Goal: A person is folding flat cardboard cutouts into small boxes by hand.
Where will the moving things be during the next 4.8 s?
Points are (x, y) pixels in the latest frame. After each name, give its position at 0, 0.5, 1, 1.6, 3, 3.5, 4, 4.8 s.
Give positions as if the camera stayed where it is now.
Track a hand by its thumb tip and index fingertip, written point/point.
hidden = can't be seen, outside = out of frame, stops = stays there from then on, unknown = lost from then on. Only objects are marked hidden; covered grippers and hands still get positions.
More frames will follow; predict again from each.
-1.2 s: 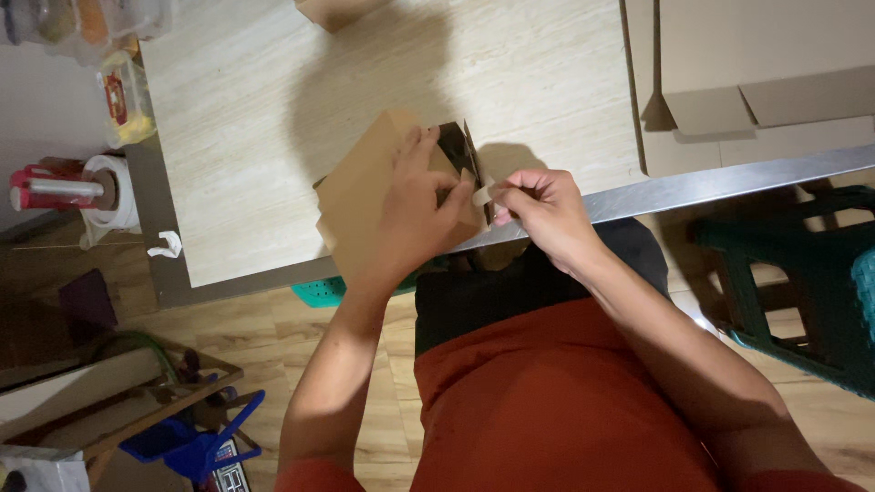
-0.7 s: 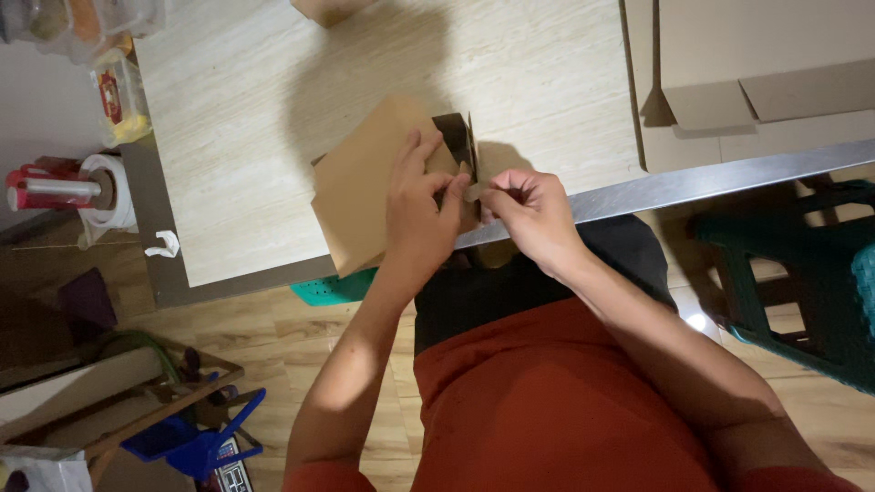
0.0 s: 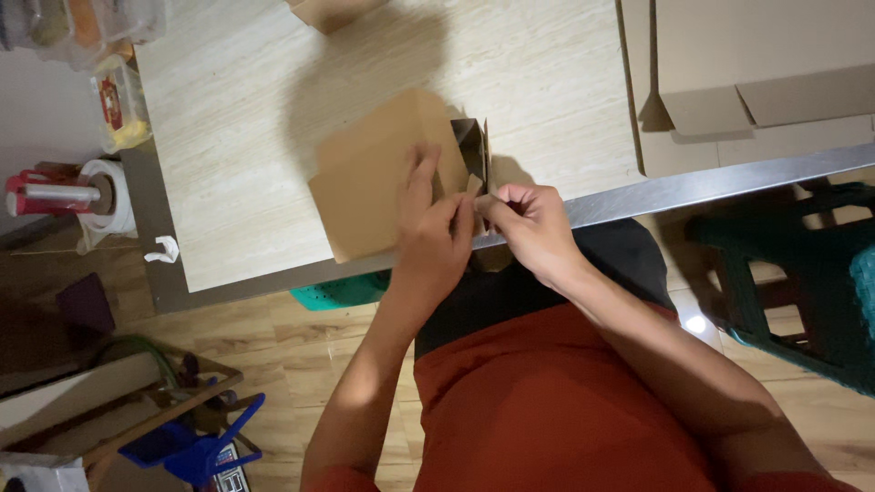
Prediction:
partly folded brown cardboard box: (396, 174) (400, 169) (411, 107) (427, 120) (409, 156) (431, 157) (469, 201) (496, 236)
left hand: (473, 195)/(466, 200) (444, 208)/(443, 211) (457, 190)/(456, 187) (455, 215)/(454, 207) (487, 219)/(492, 228) (446, 231)/(390, 202) (507, 310)/(511, 310) (429, 228)/(407, 161)
right hand: (478, 202)/(481, 221) (471, 205)/(478, 226) (476, 198)/(481, 211) (476, 211)/(482, 223) (491, 202)/(496, 203) (519, 178)/(533, 179) (543, 156)/(562, 169) (522, 163)/(533, 160)

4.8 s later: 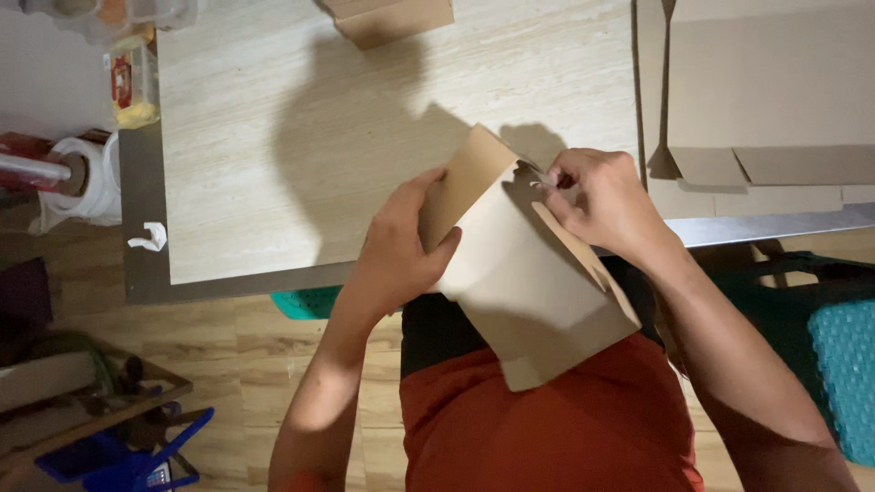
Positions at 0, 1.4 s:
partly folded brown cardboard box: (517, 253) (457, 198)
left hand: (456, 237)/(445, 171) (444, 268)/(403, 268)
right hand: (545, 189)/(555, 187) (516, 264)/(523, 265)

